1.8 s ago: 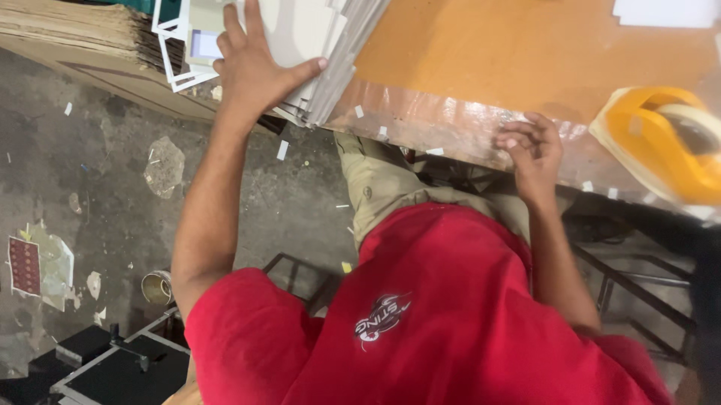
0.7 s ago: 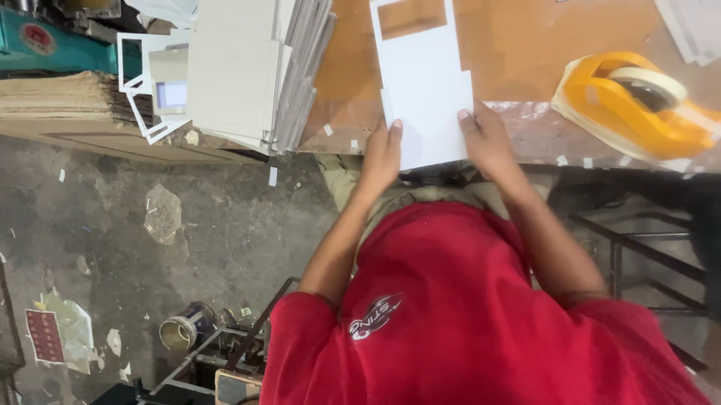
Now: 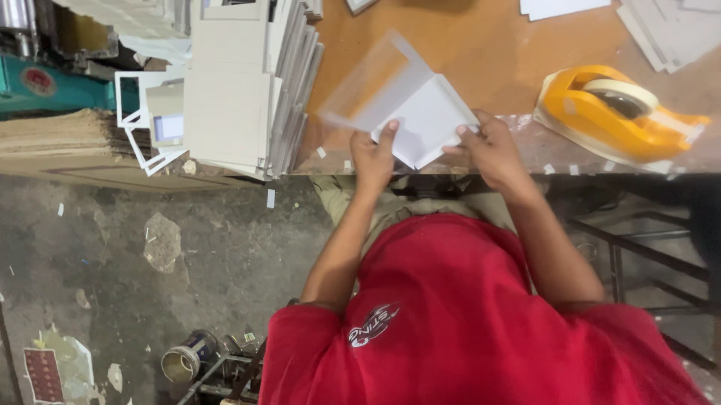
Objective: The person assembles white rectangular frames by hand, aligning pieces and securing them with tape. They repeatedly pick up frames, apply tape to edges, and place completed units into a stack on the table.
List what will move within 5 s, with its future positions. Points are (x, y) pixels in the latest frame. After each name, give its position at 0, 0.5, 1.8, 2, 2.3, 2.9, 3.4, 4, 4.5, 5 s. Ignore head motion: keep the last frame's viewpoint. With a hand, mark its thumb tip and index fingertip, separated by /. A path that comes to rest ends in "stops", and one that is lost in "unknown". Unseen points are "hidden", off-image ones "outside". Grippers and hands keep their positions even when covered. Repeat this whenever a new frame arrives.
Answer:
white cardboard box blank with window: (403, 99) (413, 112) (535, 79) (535, 79) (535, 79) (535, 79) (535, 79) (535, 79) (493, 94) (472, 93)
yellow tape dispenser: (617, 113) (617, 113) (568, 74) (564, 77) (564, 81) (571, 81) (581, 91) (588, 89) (574, 80) (574, 80)
piece of white tape: hidden hidden hidden hidden hidden (594, 123) (605, 111) (551, 134) (508, 153) (535, 119)
left hand: (398, 124)/(394, 111) (408, 147)/(423, 168) (534, 38)/(555, 25) (529, 64)/(552, 41) (528, 69)/(534, 48) (526, 79)/(534, 58) (605, 97)/(594, 89) (591, 95)/(593, 85) (444, 81)/(440, 56) (441, 98)/(449, 84)
right hand: (458, 125)/(452, 111) (467, 103)/(467, 79) (600, 95)/(618, 70) (599, 99)/(630, 70) (613, 112)/(638, 94) (606, 138)/(662, 102) (617, 134)/(702, 94) (649, 142)/(690, 102) (517, 160)/(528, 133) (526, 125)/(524, 112)

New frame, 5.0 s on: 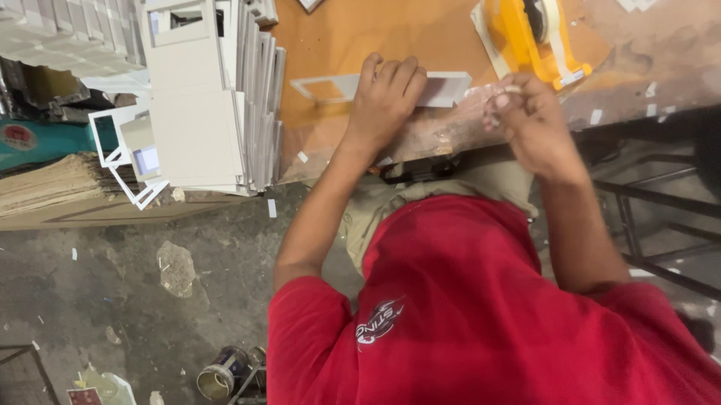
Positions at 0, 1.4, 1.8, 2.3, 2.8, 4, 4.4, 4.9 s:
white cardboard box blank with window: (383, 88) (345, 126) (352, 121) (359, 115) (367, 114) (375, 127) (405, 142) (414, 136)
piece of white tape: (510, 90) (458, 118) (458, 118) (462, 121) (467, 122) (473, 127) (436, 66) (434, 62)
left hand: (410, 84)/(415, 69) (417, 122)/(416, 116) (419, 122)/(418, 115) (422, 123)/(420, 119) (423, 126)/(421, 122) (424, 134)/(420, 132) (398, 103)/(398, 98) (424, 78)/(425, 68)
right hand: (502, 97)/(498, 85) (473, 111)/(460, 41) (475, 111)/(459, 43) (478, 114)/(467, 47) (479, 117)/(471, 49) (488, 113)/(509, 45) (452, 92)/(456, 75) (447, 78)/(448, 68)

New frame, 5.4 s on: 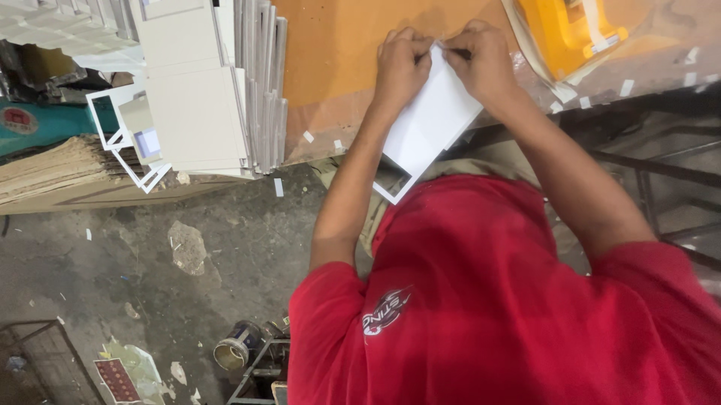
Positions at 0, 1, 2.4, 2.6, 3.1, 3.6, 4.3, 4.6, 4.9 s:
left hand: (428, 52)/(432, 43) (426, 46)/(431, 37) (435, 47)/(432, 47) (430, 51)/(435, 44) (389, 53)/(381, 16) (384, 51)/(380, 30) (387, 56)/(384, 37) stops
right hand: (448, 54)/(447, 42) (445, 49)/(447, 39) (446, 46)/(469, 30) (439, 50)/(461, 27) (613, 35)/(617, 33) (594, 19)/(605, 16) (620, 42)/(628, 45) (610, 54)/(615, 55) (601, 53)/(635, 34)

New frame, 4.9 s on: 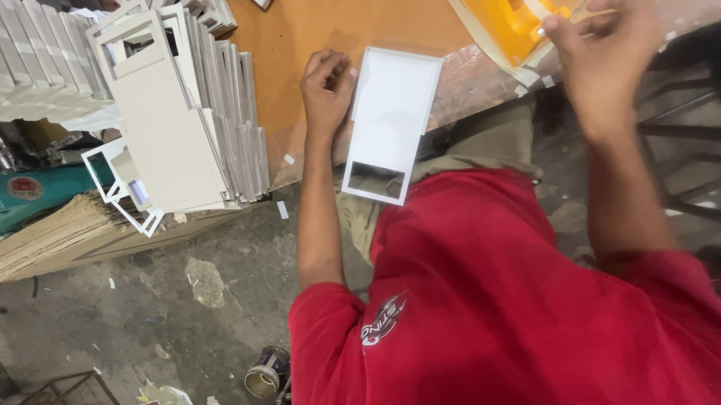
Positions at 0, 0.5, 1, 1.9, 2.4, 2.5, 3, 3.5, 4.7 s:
white cardboard box blank with window: (391, 125) (391, 125) (391, 125) (398, 129) (401, 102) (400, 107) (395, 123) (395, 125) (414, 110)
piece of white tape: hidden (562, 27) (557, 36) (463, 93) (471, 101) (468, 108) (463, 117) (458, 117) (373, 30)
left hand: (351, 71)/(346, 57) (352, 71)/(346, 58) (353, 71)/(348, 57) (414, 61)/(415, 51) (421, 106)/(418, 109) (424, 112)/(421, 118) (432, 124)/(422, 137) (436, 126)/(423, 138) (362, 50)/(357, 55)
right hand: (556, 34)/(585, 11) (572, 40)/(592, 24) (568, 47)/(589, 38) (477, 97)/(473, 90) (490, 95)/(476, 96) (484, 103)/(468, 103) (474, 113)/(458, 107) (473, 113)/(467, 118) (389, 54)/(391, 40)

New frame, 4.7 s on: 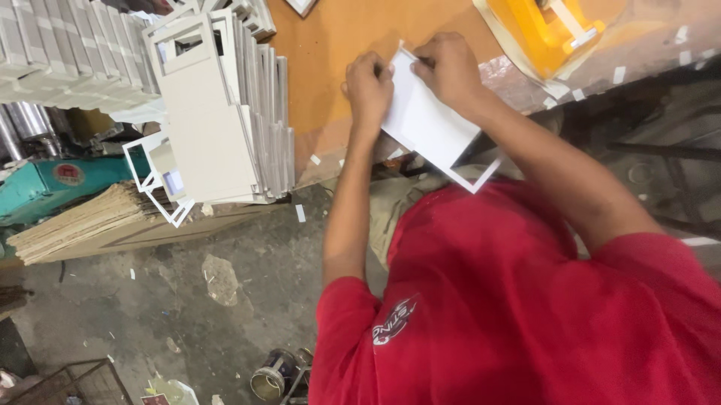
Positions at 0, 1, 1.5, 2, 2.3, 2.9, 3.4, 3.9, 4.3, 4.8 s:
white cardboard box blank with window: (434, 124) (439, 115) (451, 113) (455, 109) (459, 110) (457, 108) (454, 111) (455, 108) (416, 94) (403, 66)
piece of white tape: hidden hidden hidden hidden hidden hidden (584, 54) (624, 71) (523, 92) (494, 80)
left hand: (388, 64)/(383, 68) (396, 51)/(396, 43) (398, 55)/(403, 45) (402, 58)/(399, 38) (400, 60)/(397, 46) (397, 60)/(396, 46) (393, 61)/(394, 50) (419, 71)/(432, 52) (371, 94)/(376, 73) (373, 105)/(367, 91)
right hand: (415, 69)/(417, 56) (413, 57)/(411, 53) (412, 59)/(411, 52) (468, 57)/(470, 41) (601, 27)/(609, 15) (611, 31)/(622, 30) (597, 63)/(621, 53) (602, 98)/(615, 95) (492, 134)/(507, 111) (431, 101)/(431, 90)

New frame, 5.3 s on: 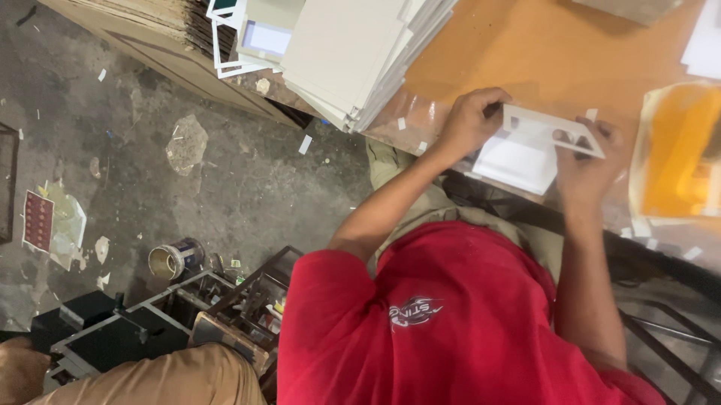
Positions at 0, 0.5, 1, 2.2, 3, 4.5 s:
white cardboard box blank with window: (530, 146) (565, 112) (562, 159) (532, 150) (527, 152) (518, 144)
piece of white tape: (591, 115) (611, 122) (632, 129) (568, 126) (540, 133) hidden
left hand: (504, 110)/(507, 100) (519, 122)/(522, 91) (536, 123)/(546, 94) (531, 138)/(539, 126) (523, 141)/(528, 129) (510, 100)/(510, 84)
right hand: (559, 138)/(580, 125) (590, 127)/(597, 121) (607, 146)/(618, 135) (569, 136)/(598, 109) (551, 138)/(574, 101) (595, 155)/(604, 100)

